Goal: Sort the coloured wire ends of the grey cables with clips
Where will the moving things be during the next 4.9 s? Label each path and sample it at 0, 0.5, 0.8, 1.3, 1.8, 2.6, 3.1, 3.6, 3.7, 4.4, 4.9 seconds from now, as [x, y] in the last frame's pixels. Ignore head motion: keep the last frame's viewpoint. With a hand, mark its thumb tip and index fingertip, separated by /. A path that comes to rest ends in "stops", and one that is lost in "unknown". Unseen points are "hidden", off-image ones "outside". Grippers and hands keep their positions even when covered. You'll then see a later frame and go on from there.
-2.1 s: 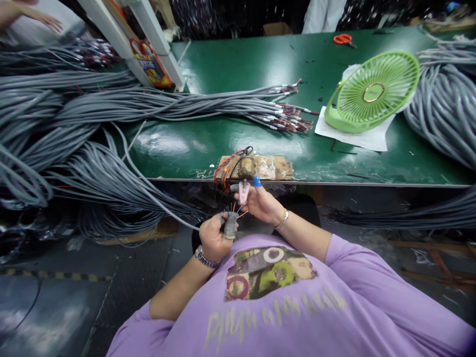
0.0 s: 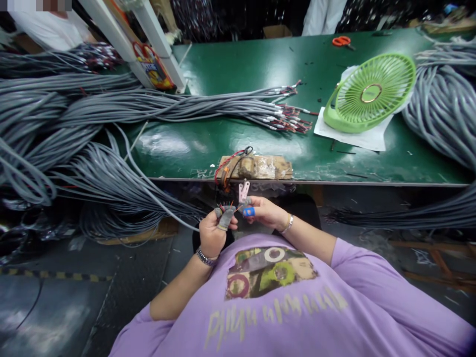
single grey cable: [190, 227] [193, 224] [192, 220] [197, 220] [180, 225] [160, 199] hidden hidden hidden hidden hidden
left hand: [232, 212]/[235, 213] [239, 221]/[242, 219] [242, 221]/[244, 217] [246, 220]/[248, 215] [223, 211]/[222, 201] [210, 184]/[214, 183] [195, 116]/[189, 102] [201, 112]/[195, 96] [201, 112]/[193, 97] [197, 119]/[191, 111] [197, 117]/[194, 109]
right hand: [244, 212]/[244, 210] [243, 208]/[245, 208] [251, 177]/[240, 192] [249, 176]/[239, 188] [255, 184]/[251, 196] [280, 149]/[284, 163] [279, 139]/[277, 151] [279, 139]/[279, 151] [279, 139]/[278, 151] [277, 141]/[275, 149] [277, 141]/[279, 151]

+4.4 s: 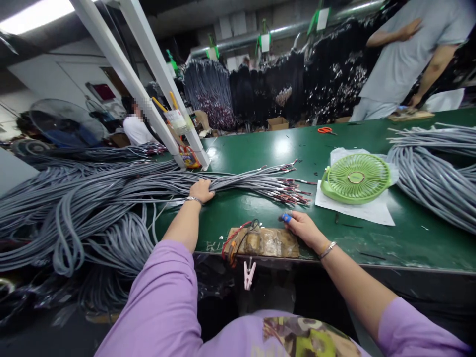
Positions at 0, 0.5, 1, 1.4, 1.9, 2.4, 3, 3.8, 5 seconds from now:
bunch of grey cables: [218, 184] [221, 184] [171, 122] [224, 222] [233, 219] [246, 215] [250, 214] [262, 202] [191, 317]
left hand: [214, 192]/[210, 185] [214, 192]/[213, 186] [170, 140]/[158, 136] [213, 230]/[216, 224] [249, 206]/[247, 190] [251, 214]/[248, 208] [273, 173]/[268, 161] [260, 206]/[261, 193] [204, 322]/[211, 324]

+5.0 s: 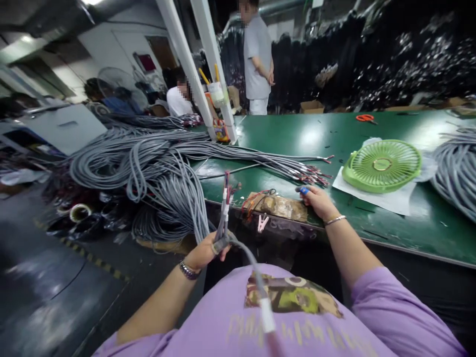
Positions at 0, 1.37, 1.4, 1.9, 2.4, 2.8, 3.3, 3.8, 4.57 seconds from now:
bunch of grey cables: [221, 233] [216, 244] [218, 244] [202, 249] [162, 269] [174, 272] [171, 271] [200, 261] [234, 257]
left hand: [230, 236]/[232, 244] [226, 248]/[231, 250] [228, 248]/[232, 251] [213, 251]/[225, 248] [175, 270]/[188, 263] [194, 268]/[194, 250] [193, 261]/[188, 249] [213, 261]/[218, 267] [243, 262]/[236, 273]
right hand: [300, 189]/[297, 191] [282, 250]/[283, 233] [279, 256]/[280, 236] [282, 263]/[273, 267] unknown

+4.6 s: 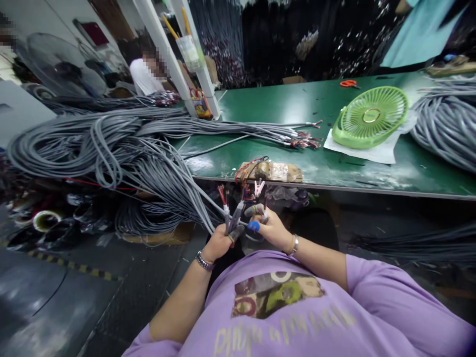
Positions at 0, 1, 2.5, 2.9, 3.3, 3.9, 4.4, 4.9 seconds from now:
bunch of grey cables: [232, 224] [235, 221] [248, 227] [235, 219] [230, 224] [237, 216] [240, 215] [244, 213]
left hand: [243, 230]/[236, 241] [237, 230]/[236, 233] [259, 244]/[262, 235] [253, 227]/[245, 235] [245, 224]/[243, 237] [252, 216]/[249, 228] [256, 221]/[253, 227] [258, 220]/[254, 221]
right hand: [247, 225]/[247, 215] [250, 223]/[244, 215] [241, 237]/[235, 226] [235, 226]/[233, 216] [241, 213]/[240, 217] [252, 214]/[254, 212] [251, 211]/[254, 212] [249, 210]/[252, 211]

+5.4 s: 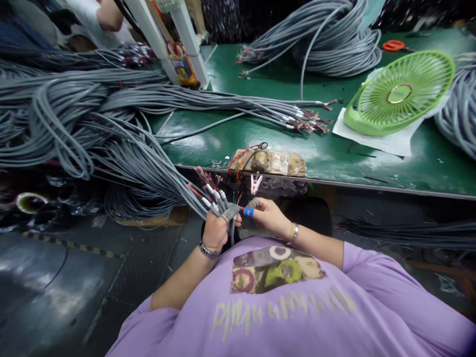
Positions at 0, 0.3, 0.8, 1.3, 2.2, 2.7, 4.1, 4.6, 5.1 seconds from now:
bunch of grey cables: [222, 208] [225, 208] [227, 209] [226, 209] [239, 199] [237, 202] [235, 203] stops
left hand: [238, 206]/[238, 211] [240, 206]/[239, 211] [244, 207]/[242, 215] [244, 210]/[239, 219] [256, 202]/[252, 211] [255, 208]/[252, 216] [254, 206]/[251, 214] [250, 206]/[249, 213] [249, 204]/[248, 210]
right hand: [243, 211]/[251, 213] [246, 208]/[246, 207] [249, 206]/[252, 207] [253, 203]/[250, 199] [258, 170]/[249, 179] [262, 170]/[250, 182] [263, 169]/[248, 181] [261, 173]/[252, 183] [262, 171]/[249, 185]

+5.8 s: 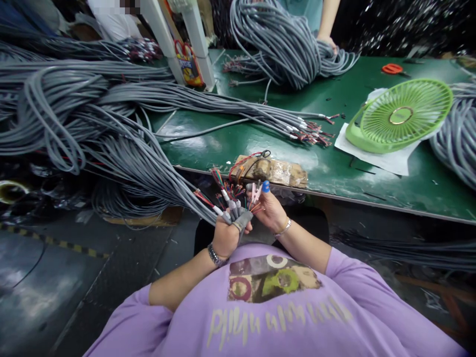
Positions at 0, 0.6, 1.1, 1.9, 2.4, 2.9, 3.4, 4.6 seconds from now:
left hand: [250, 213]/[249, 220] [251, 216]/[250, 221] [252, 216]/[250, 224] [251, 212]/[250, 222] [253, 215]/[251, 224] [253, 214]/[251, 223] [253, 214]/[251, 223] [251, 222]/[249, 230]
right hand: [264, 178]/[251, 188] [266, 178]/[253, 188] [262, 182]/[251, 188] [260, 181]/[251, 187] [259, 181]/[252, 188] [260, 181]/[253, 189] [260, 181]/[252, 188] [257, 217]/[254, 215]

